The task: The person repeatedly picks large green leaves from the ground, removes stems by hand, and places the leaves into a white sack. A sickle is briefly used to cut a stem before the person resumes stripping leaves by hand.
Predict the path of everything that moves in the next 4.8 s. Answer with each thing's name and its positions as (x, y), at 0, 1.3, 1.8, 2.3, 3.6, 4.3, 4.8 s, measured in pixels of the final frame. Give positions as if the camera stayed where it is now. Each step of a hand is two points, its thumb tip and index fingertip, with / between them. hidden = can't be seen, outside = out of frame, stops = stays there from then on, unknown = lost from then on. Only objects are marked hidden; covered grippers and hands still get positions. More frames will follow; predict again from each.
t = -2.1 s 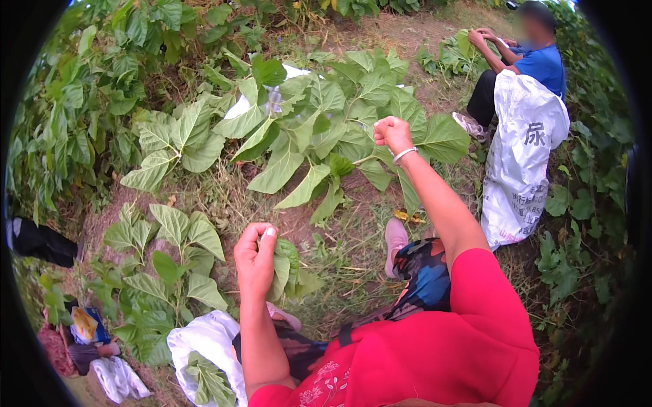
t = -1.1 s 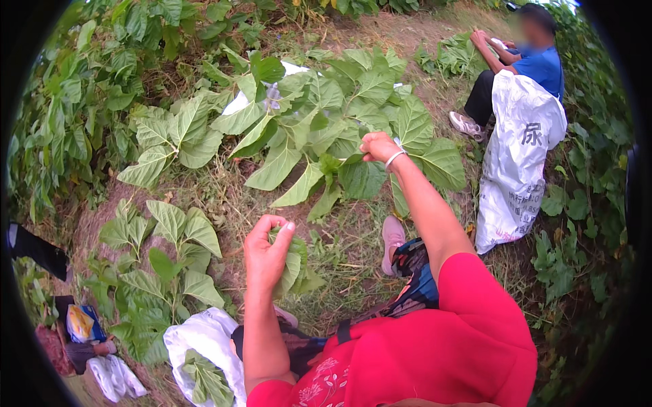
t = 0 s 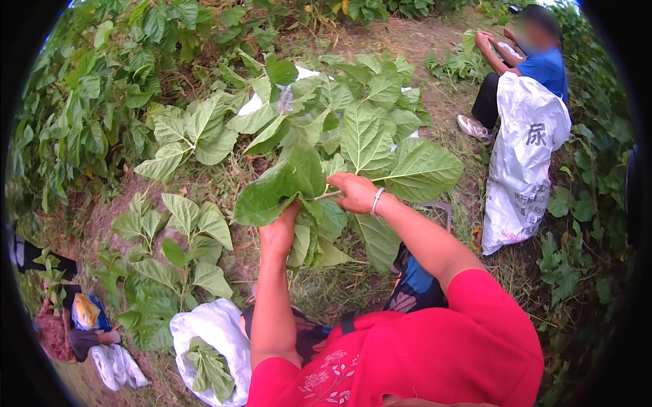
leafy cut branch: (369, 183) (342, 211) (346, 216) (336, 194) (373, 205) (381, 204) (351, 216)
bunch of green leaves: (306, 229) (211, 244) (212, 260) (228, 265) (359, 245) (375, 208) (172, 342)
left hand: (296, 199)/(292, 189) (217, 226)/(214, 213) (221, 229)/(218, 216) (235, 217)/(233, 205) (293, 206)/(295, 202) (240, 190)/(247, 186) (140, 340)/(140, 333)
right hand: (336, 195)/(329, 182) (309, 247)/(313, 229) (318, 249)/(319, 234) (298, 169)/(305, 170) (300, 195)/(302, 187) (306, 198)/(312, 192) (345, 159)/(345, 159)

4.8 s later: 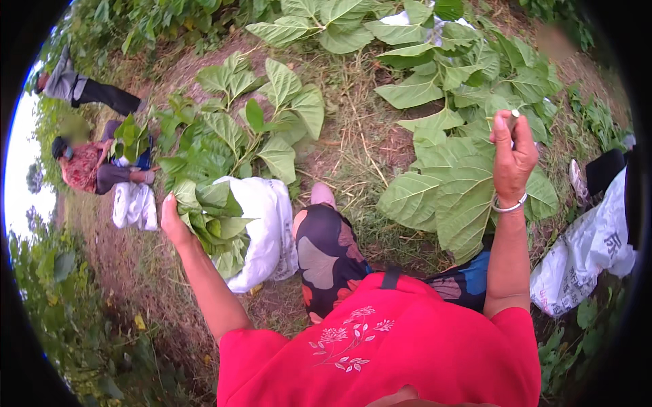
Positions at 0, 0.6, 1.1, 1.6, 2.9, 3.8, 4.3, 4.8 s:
leafy cut branch: (474, 178) (444, 163) (449, 165) (487, 179) (462, 163) (479, 171) (480, 169) (467, 167)
bunch of green leaves: (209, 216) (231, 245) (237, 249) (228, 253) stops
left hand: (170, 198)/(175, 190) (223, 228)/(212, 229) (242, 221)/(231, 223) (252, 170)/(247, 160) (429, 130)/(425, 135) (454, 163)/(457, 147) (456, 160)/(454, 155) (448, 140)/(448, 142)
right hand: (499, 119)/(498, 120) (470, 107)/(469, 106) (462, 111)/(460, 108) (515, 108)/(500, 110) (453, 121)/(461, 97) (511, 117)/(504, 95) (512, 117)/(507, 94) (485, 124)/(487, 99)

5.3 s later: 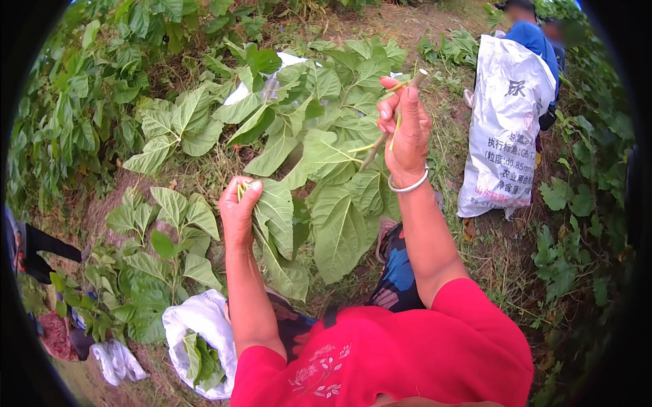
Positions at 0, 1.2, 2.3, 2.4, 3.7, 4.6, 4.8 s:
leafy cut branch: (359, 168) (292, 216) (292, 223) (291, 219) (293, 218) (303, 211) (309, 203)
bunch of large green leaves: (275, 232) (246, 269) (268, 253) (266, 250) (206, 356) (203, 365) (203, 365)
left hand: (256, 184)/(253, 187) (284, 197)/(280, 198) (249, 189)/(253, 187) (240, 188)/(245, 187) (219, 332)/(206, 334) (284, 245)/(264, 219) (313, 225)/(286, 199)
right hand: (411, 90)/(382, 85) (291, 160)/(281, 164) (276, 191)/(278, 190) (276, 192)/(278, 190) (298, 153)/(297, 155) (325, 134)/(319, 138) (326, 133)/(322, 136)

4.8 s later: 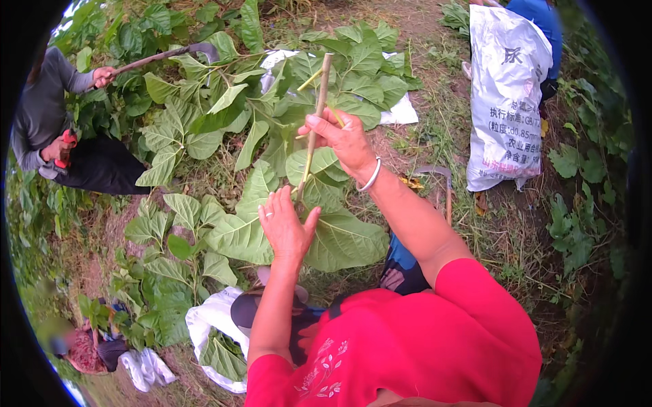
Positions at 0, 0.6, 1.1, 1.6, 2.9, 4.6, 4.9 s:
leafy cut branch: (304, 188) (283, 190) (347, 153) (373, 136) (392, 132) (206, 201) (208, 201)
wooden-handled sickle: (449, 201) (450, 227) (440, 223) (454, 227) (476, 219) (465, 250) (470, 249)
left hand: (316, 210)/(286, 188) (271, 201)/(270, 186) (340, 147)/(346, 134) (367, 140)/(372, 130) (388, 137)/(390, 132) (202, 207)/(195, 198) (207, 206)/(199, 197)
right hand: (311, 119)/(309, 123) (450, 203)/(452, 208) (438, 250)/(442, 252) (451, 243)/(450, 245) (479, 253)/(476, 257) (470, 263)/(467, 271) (473, 259)/(469, 267)

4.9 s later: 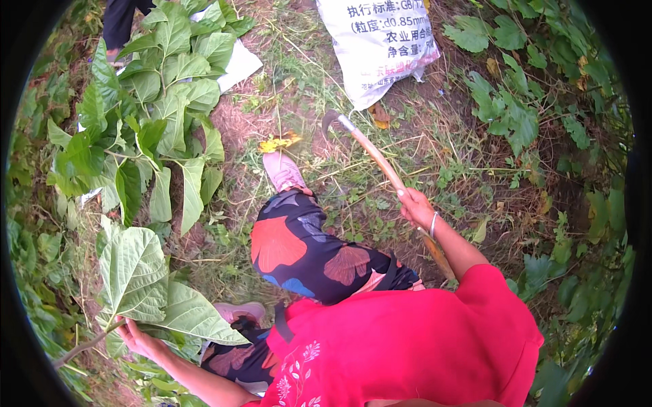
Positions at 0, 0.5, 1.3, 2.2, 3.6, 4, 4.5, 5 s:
leafy cut branch: (124, 312) (125, 308) (126, 306) (126, 307) (127, 300) (127, 301) (128, 298) (130, 292)
wooden-handled sickle: (390, 176) (387, 177) (388, 175) (387, 171) (381, 172) (383, 173) (382, 174) (377, 176)
left hand: (127, 320)/(117, 314) (127, 316)/(117, 310) (126, 313)/(117, 307) (126, 315)/(117, 309) (128, 308)/(119, 301) (128, 308)/(119, 302) (127, 306)/(119, 300) (129, 299)/(119, 291)
right hand: (399, 193)/(400, 202) (394, 192)/(396, 200) (396, 190)/(398, 199) (393, 187)/(395, 195) (389, 187)/(390, 196) (391, 188)/(392, 196) (390, 188)/(391, 196) (382, 190)/(383, 196)

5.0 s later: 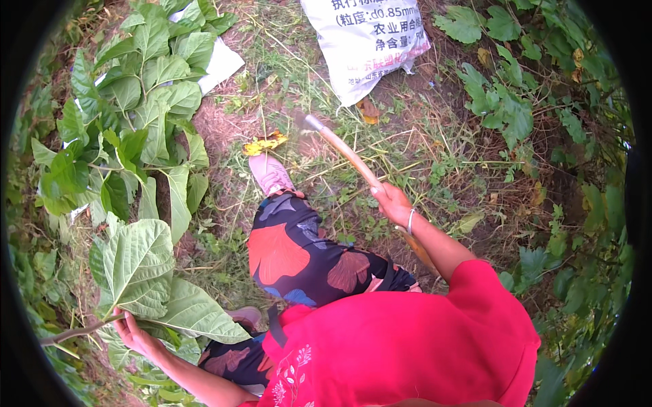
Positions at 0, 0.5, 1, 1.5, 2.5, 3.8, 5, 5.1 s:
leafy cut branch: (125, 308) (126, 311) (126, 311) (130, 317) (129, 325) (141, 268) (135, 278) (130, 255)
wooden-handled sickle: (367, 175) (369, 176) (367, 176) (360, 166) hidden (301, 207) stops
single green leaf: hidden hidden hidden hidden hidden (158, 354) (175, 334) (180, 344)
left hand: (125, 315)/(115, 307) (125, 317)/(116, 309) (125, 317)/(116, 309) (126, 323)/(116, 317) (134, 327)/(123, 322) (151, 286)/(143, 281) (150, 306)/(161, 302) (153, 316)/(163, 312)
right hand: (373, 190)/(374, 196) (375, 190)/(376, 198) (374, 189)/(376, 198) (361, 172)/(363, 182) (141, 252)/(122, 223) (114, 252)/(123, 252) (112, 238)/(119, 240) (109, 212)/(115, 215)

